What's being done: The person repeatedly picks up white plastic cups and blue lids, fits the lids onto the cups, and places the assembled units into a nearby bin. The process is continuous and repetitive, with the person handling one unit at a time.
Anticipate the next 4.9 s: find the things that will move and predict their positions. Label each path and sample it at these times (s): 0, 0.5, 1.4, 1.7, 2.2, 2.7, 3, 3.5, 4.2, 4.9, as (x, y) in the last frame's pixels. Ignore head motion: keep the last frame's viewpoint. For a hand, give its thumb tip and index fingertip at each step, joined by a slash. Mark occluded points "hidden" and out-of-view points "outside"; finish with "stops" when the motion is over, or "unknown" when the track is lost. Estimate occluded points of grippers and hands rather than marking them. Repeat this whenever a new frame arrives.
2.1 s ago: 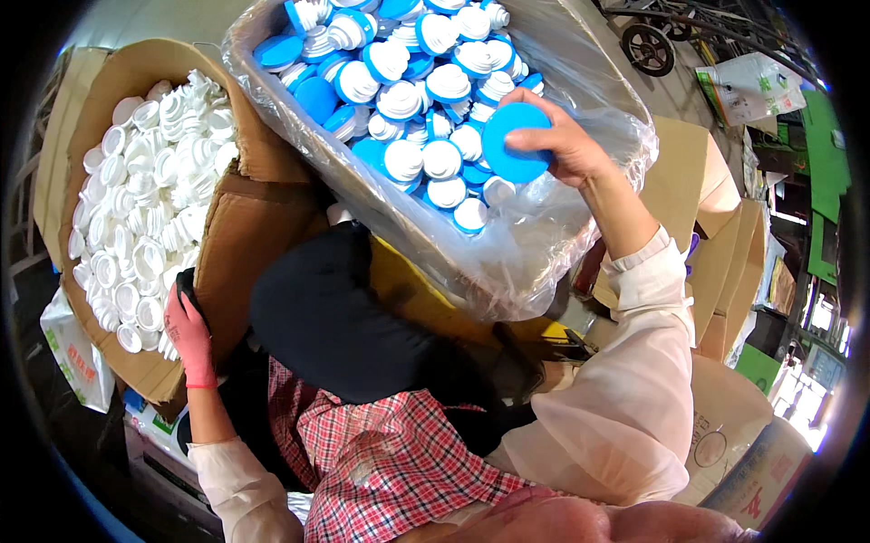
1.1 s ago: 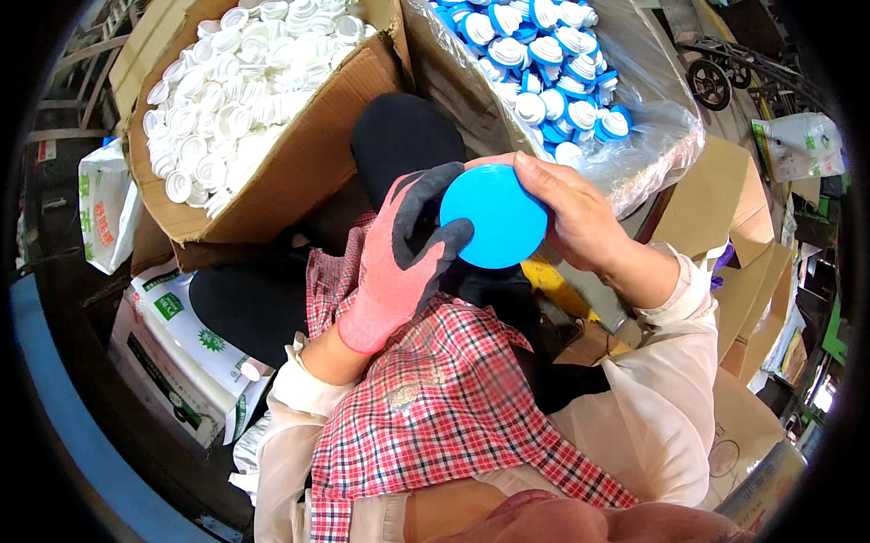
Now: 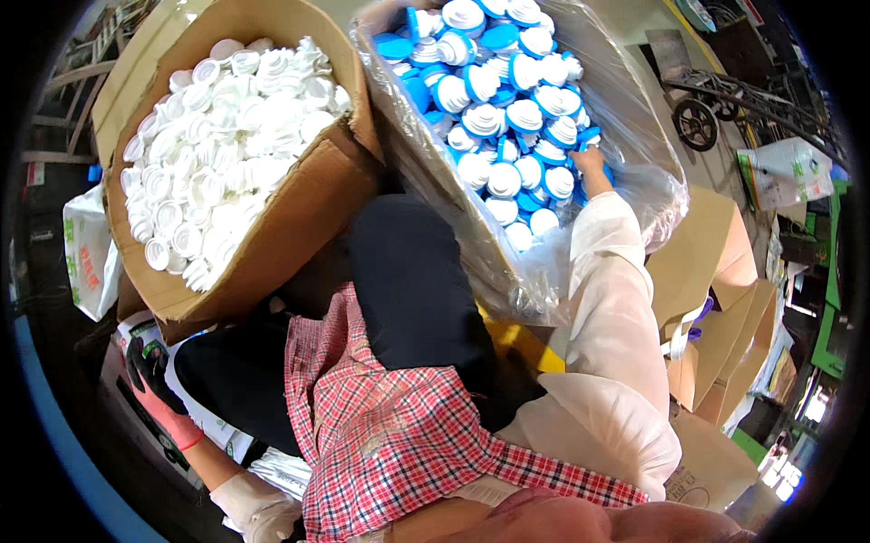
blue plastic lid: hidden hidden (221, 296) (207, 312) (140, 324) (145, 233) (147, 216) (189, 217) (132, 217) (121, 223)
blue plastic lid: hidden (169, 302) (169, 302) (176, 299) (112, 300) (213, 223) stops
brown cloth: hidden (290, 203) (290, 203) (290, 203) (294, 217) (295, 209) (218, 203) (178, 196) (240, 235) (240, 235)
left hand: (145, 359)/(137, 340) (185, 373)/(183, 364) (230, 299)/(210, 293) (203, 298)/(190, 299) (153, 330)/(127, 308) (135, 235)/(145, 203) (123, 220)/(142, 181) (178, 194)/(190, 172) (107, 233)/(125, 186) (94, 237)/(109, 188)
right hand: (565, 151)/(586, 141) (553, 104)/(549, 99) (261, 233)/(249, 233) (259, 239)/(250, 235) (308, 207)/(279, 195) (308, 207)/(304, 200) (216, 174)/(220, 162) (180, 204)/(156, 200) (301, 110)/(297, 97) (222, 135)/(214, 99)

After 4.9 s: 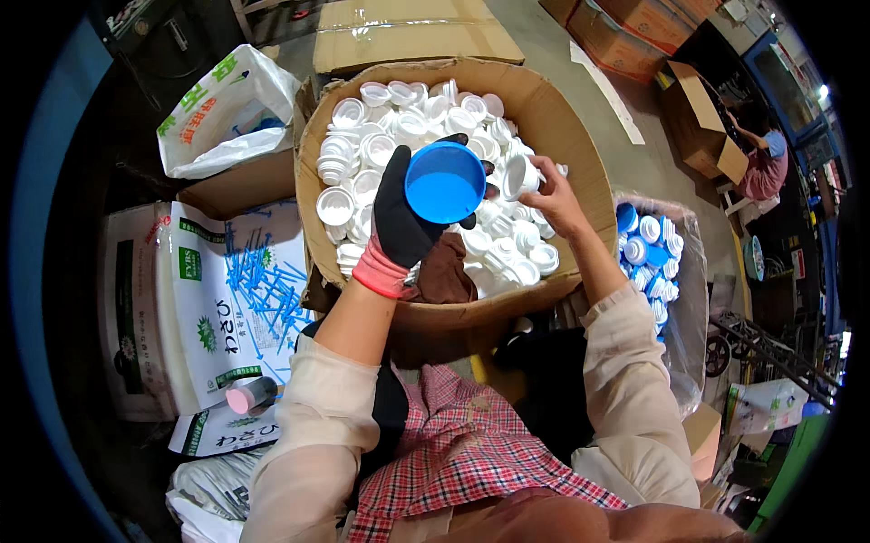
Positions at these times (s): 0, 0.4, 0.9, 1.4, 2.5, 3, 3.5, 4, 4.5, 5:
blue plastic lid: (444, 182) (478, 212) (487, 211) (494, 228) (511, 224) (583, 237) hidden hidden hidden hidden
blue plastic lid: (417, 239) (417, 239) (417, 239) (417, 239) (417, 239) (417, 239) (417, 239) (417, 239) (418, 237) (363, 188)
white ribbed plastic cup: (518, 176) (505, 262) (541, 251) (518, 231) (515, 244) (576, 254) hidden hidden hidden hidden
left hand: (392, 147)/(459, 140) (445, 175)/(476, 193) (474, 186)/(509, 176) (504, 226)/(516, 197) (501, 246)/(496, 211) (494, 227)/(501, 199) (482, 236)/(481, 230) (452, 191)/(457, 183) (408, 163)/(421, 156) (313, 158)/(374, 146)
right hand: (518, 201)/(521, 165) (523, 281)/(506, 249) (542, 289)/(540, 222) (509, 261)/(535, 210) (534, 234)/(522, 219) (592, 262)/(594, 234) (614, 386)/(621, 374) (654, 307)/(655, 301) (404, 248)/(430, 218) (429, 188)/(427, 173)

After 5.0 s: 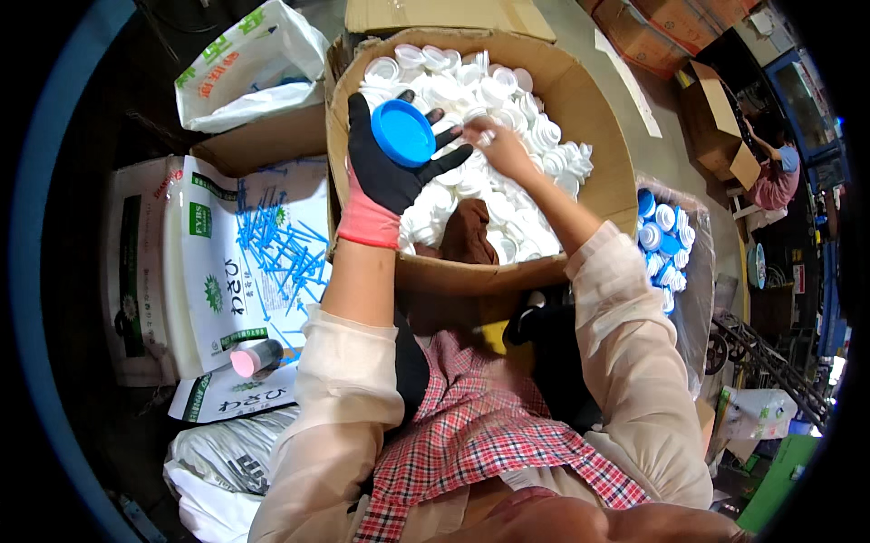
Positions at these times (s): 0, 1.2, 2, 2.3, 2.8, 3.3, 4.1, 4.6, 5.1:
blue plastic lid: (402, 133) (522, 172) (549, 178) (543, 178) (560, 184) (550, 185) (542, 193) (552, 180) (554, 260)
white ribbed plastic cup: hidden (606, 172) (563, 192) (554, 193) (565, 196) (555, 195) (548, 202) (558, 194) (559, 269)
left hand: (350, 99)/(412, 97) (492, 135)/(533, 128) (539, 176)/(559, 148) (553, 197)/(547, 152) (555, 213)/(549, 172) (537, 212)/(521, 177) (534, 209)/(519, 188) (533, 173)/(531, 178) (557, 294)/(560, 236)
right hand: (459, 146)/(457, 133) (595, 197)/(598, 153) (555, 227)/(576, 172) (551, 229)/(571, 174) (599, 163)/(573, 178) (587, 149)/(565, 176) (573, 145)/(552, 174) (551, 220)/(571, 169) (548, 303)/(573, 253)

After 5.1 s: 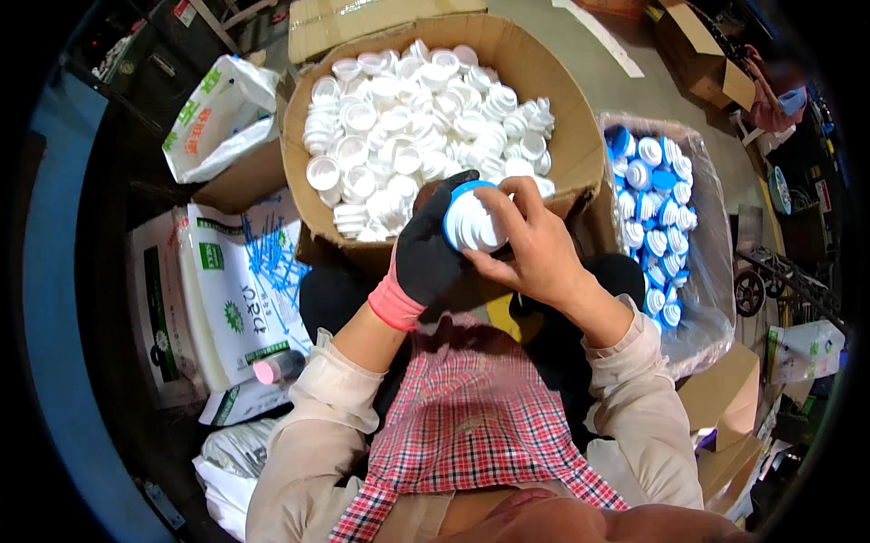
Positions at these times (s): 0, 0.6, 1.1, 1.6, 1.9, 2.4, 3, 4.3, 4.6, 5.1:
blue plastic lid: (468, 212) (467, 417) (462, 439) (489, 383) (499, 351) (486, 359) (490, 360) (513, 350) (554, 361) (634, 328)
white ribbed plastic cup: (478, 220) (481, 420) (487, 440) (511, 384) (517, 357) (525, 366) (506, 365) (523, 364) hidden hidden
left hand: (484, 246)/(474, 187) (485, 413)/(496, 378) (479, 444)/(486, 410) (491, 396)/(504, 361) (491, 358)/(505, 318) (506, 380)/(502, 324) (505, 383)/(500, 328) (501, 375)/(503, 339) (524, 384)/(547, 354) (549, 367)/(569, 329)
right hand: (478, 256)/(482, 199) (479, 443)/(482, 401) (484, 461)/(482, 426) (503, 413)/(512, 362) (505, 385)/(525, 330) (514, 396)/(533, 347) (506, 391)/(511, 357) (507, 395)/(533, 320) (543, 408)/(569, 317) (625, 361)/(655, 297)

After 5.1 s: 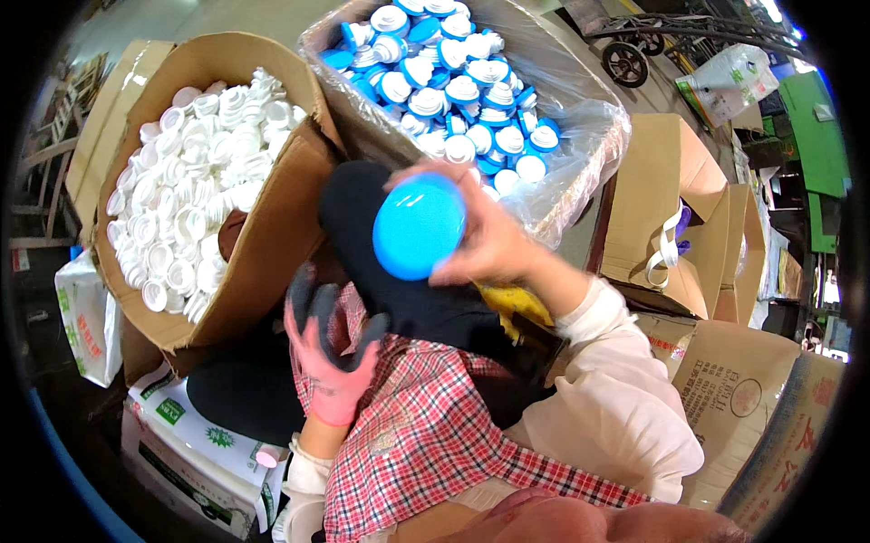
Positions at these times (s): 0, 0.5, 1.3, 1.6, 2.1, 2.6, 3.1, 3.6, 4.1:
blue plastic lid: (419, 225) (495, 183) hidden hidden hidden hidden hidden hidden hidden
brown cloth: (232, 233) (232, 233) (232, 233) (232, 233) (232, 233) (232, 233) (232, 233) (232, 233) (268, 232)
blue plastic lid: hidden hidden hidden hidden (138, 436) (138, 436) (138, 436) (146, 432) (110, 303)
left hand: (369, 327)/(329, 292) (299, 313)/(277, 282) (225, 395)/(202, 389) (232, 408)/(220, 406) (197, 488)/(168, 501) (181, 491)/(162, 494) (175, 421)/(161, 428) (159, 431)/(156, 428) (135, 331)/(121, 321)
right hand: (436, 270)/(423, 170) (495, 203)/(500, 174) (281, 191)/(270, 180) (287, 215)/(284, 202) (283, 216)/(284, 202) (278, 214)/(277, 202) (274, 245)/(255, 237) (275, 241)/(257, 237) (257, 227)/(249, 230)

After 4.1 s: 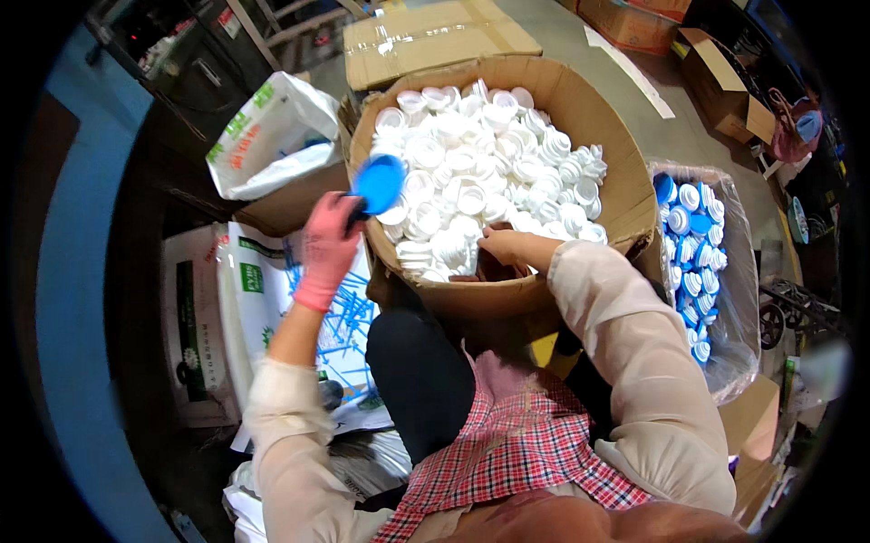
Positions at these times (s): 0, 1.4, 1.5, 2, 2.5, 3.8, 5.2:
brown cloth: (495, 262) (541, 233) (541, 238) (527, 259) (513, 229) (524, 253) (545, 254)
blue plastic lid: (378, 185) (528, 197) (518, 190) (475, 222) (436, 251) stops
blue plastic lid: hidden hidden (514, 236) (491, 240) (483, 180) (401, 174) (501, 192)
left hand: (347, 226)/(347, 204) (499, 175)/(528, 171) (483, 174)/(506, 159) (448, 223)/(426, 212) (443, 168)/(445, 155) (357, 169)/(387, 150) (456, 162)/(508, 161)
right hand: (493, 252)/(481, 247) (535, 186)/(529, 167) (533, 196)/(524, 186) (504, 240)/(483, 239) (517, 209)/(510, 196) (517, 236)/(507, 220) (559, 211)/(562, 155)

